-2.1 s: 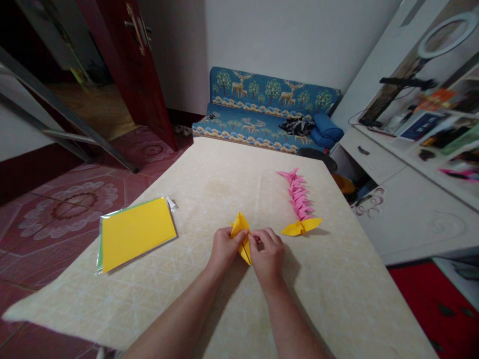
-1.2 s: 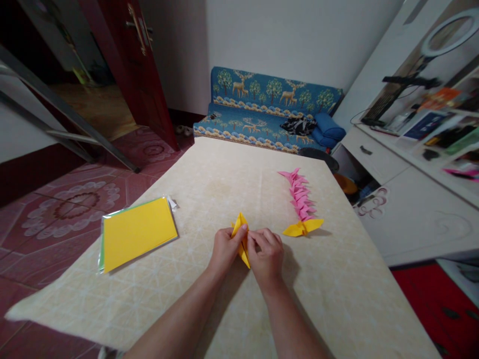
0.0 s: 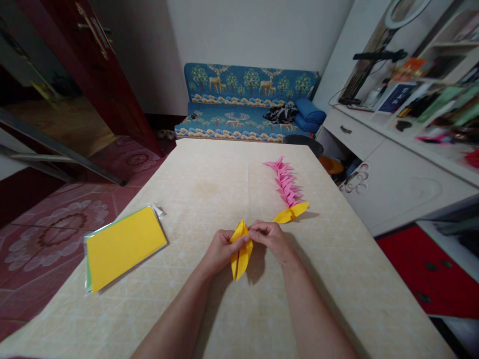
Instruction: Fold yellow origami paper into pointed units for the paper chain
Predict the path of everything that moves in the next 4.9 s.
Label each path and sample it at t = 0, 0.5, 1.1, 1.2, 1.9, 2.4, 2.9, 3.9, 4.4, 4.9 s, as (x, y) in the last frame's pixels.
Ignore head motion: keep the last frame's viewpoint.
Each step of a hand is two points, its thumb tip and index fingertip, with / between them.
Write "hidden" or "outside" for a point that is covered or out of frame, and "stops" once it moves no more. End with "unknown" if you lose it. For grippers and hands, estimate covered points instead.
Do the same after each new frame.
right hand: (249, 232)/(247, 236) (246, 231)/(247, 237) (248, 229)/(246, 233) (248, 229)/(245, 233) (250, 227)/(251, 236) (248, 230)/(245, 229) (252, 226)/(247, 225) (250, 222)/(251, 221) (250, 224)/(246, 224) (250, 226)/(247, 226)

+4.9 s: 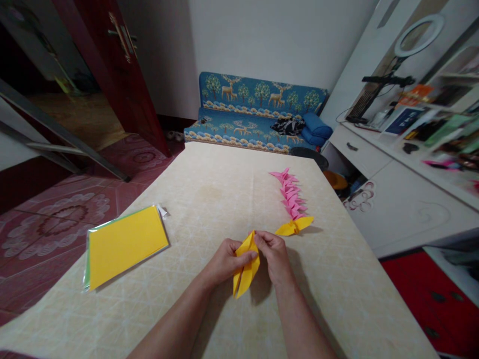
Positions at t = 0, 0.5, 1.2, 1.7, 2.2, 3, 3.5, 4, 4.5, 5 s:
folded yellow origami paper: (245, 263) (246, 263) (249, 266) (231, 234) (229, 233) (229, 233) (226, 232) (223, 232) stops
left hand: (257, 254)/(249, 267) (256, 253)/(248, 265) (259, 256)/(252, 268) (233, 226)/(235, 235) (233, 227)/(236, 232) (238, 232)/(236, 234) (231, 227)/(229, 228) stops
right hand: (254, 236)/(250, 235) (254, 236)/(252, 234) (264, 232)/(261, 240) (244, 240)/(250, 236) (246, 240)/(240, 235) (243, 241)/(237, 241) (243, 246)/(243, 244) (244, 241)/(242, 240) (244, 239)/(240, 238) (244, 240)/(239, 236)

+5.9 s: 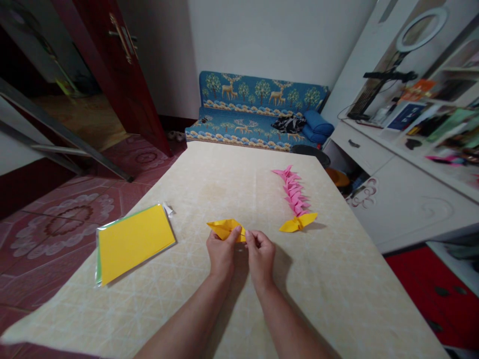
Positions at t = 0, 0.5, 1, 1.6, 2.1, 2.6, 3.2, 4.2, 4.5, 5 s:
folded yellow origami paper: (230, 230) (234, 230) (243, 239) (246, 247) (247, 246) (247, 247) (247, 249) (250, 257) (249, 243) (246, 234)
left hand: (239, 227)/(233, 226) (244, 228)/(240, 227) (251, 236)/(252, 237) (256, 243)/(254, 248) (251, 237)/(251, 246) (246, 234)/(246, 246) (247, 236)/(248, 248) (257, 249)/(253, 257) (254, 239)/(255, 244) (252, 237)/(252, 236)
right hand: (248, 232)/(244, 237) (248, 236)/(249, 245) (256, 233)/(253, 231) (255, 236)/(253, 239) (256, 234)/(254, 239) (257, 234)/(256, 243) (254, 236)/(255, 241) (258, 233)/(262, 244) (274, 229)/(264, 232) (261, 236)/(257, 237)

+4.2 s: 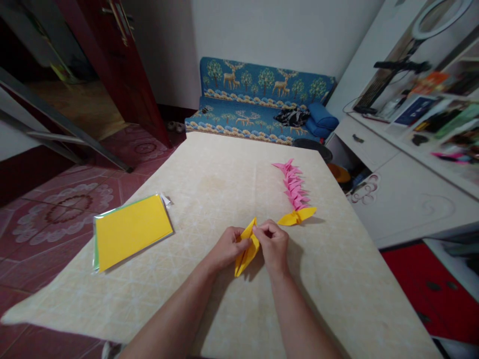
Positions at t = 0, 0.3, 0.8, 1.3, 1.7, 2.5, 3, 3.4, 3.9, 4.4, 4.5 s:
folded yellow origami paper: (247, 248) (246, 235) (244, 227) (243, 225) (242, 224) (240, 226) (242, 228) (255, 223) (256, 222) (251, 225) (250, 227)
left hand: (254, 241)/(250, 249) (252, 231)/(253, 236) (249, 229)/(250, 228) (248, 230)/(246, 228) (247, 228)/(246, 225) (245, 225)/(244, 226) (248, 228)/(247, 229) (247, 226)/(248, 217) (245, 224)/(244, 218) (246, 224)/(248, 226) (246, 224)/(246, 229)
right hand: (255, 226)/(260, 237) (272, 222)/(262, 225) (259, 229)/(255, 229) (257, 229)/(255, 226) (252, 230)/(255, 226) (252, 229)/(251, 231) (254, 229)/(253, 232) (263, 223)/(263, 225) (263, 223)/(266, 224) (261, 225)/(262, 227) (259, 225)/(259, 229)

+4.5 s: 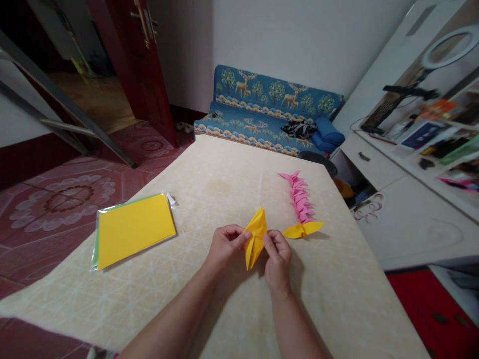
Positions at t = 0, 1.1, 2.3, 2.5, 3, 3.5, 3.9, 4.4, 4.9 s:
folded yellow origami paper: (256, 237) (250, 256) (244, 262) (244, 263) (253, 264) (249, 236) (251, 237) (247, 228) (246, 234)
left hand: (253, 234)/(252, 239) (255, 238)/(253, 239) (255, 238)/(252, 238) (255, 238)/(253, 239) (258, 246)/(257, 248) (246, 229)/(245, 227) (250, 232)/(246, 231) (251, 233)/(248, 231) (243, 227)/(243, 228)
right hand: (265, 236)/(264, 240) (260, 239)/(258, 245) (259, 237)/(257, 241) (258, 238)/(257, 241) (267, 235)/(266, 241) (261, 235)/(255, 240) (257, 236)/(257, 239) (256, 237)/(261, 229) (256, 237)/(258, 230)

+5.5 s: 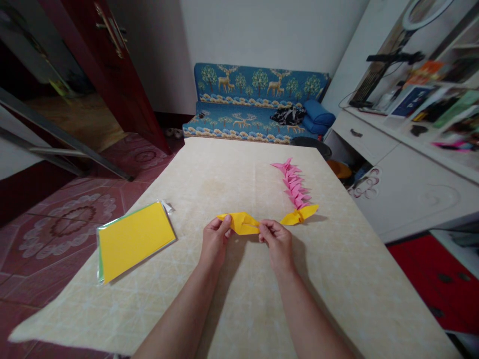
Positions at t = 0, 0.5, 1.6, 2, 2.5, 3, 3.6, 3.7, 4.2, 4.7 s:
folded yellow origami paper: (242, 223) (236, 226) (269, 221) (270, 227) (271, 230) (265, 222) (260, 219) (259, 215) (250, 219) (248, 220)
left hand: (231, 216)/(234, 218) (223, 216)/(224, 222) (256, 234)/(255, 235) (257, 237)/(257, 240) (258, 238)/(257, 244) (252, 232)/(252, 238) (241, 222)/(240, 221) (235, 219)/(236, 218) (241, 221)/(247, 223) (243, 224)/(246, 225)
right hand: (261, 225)/(260, 225) (255, 229)/(254, 229) (264, 222)/(267, 218) (274, 219)/(275, 221) (285, 217)/(282, 217) (287, 217)/(279, 215) (276, 220)/(275, 224) (274, 221)/(274, 221) (262, 230)/(256, 226) (266, 226)/(268, 215)

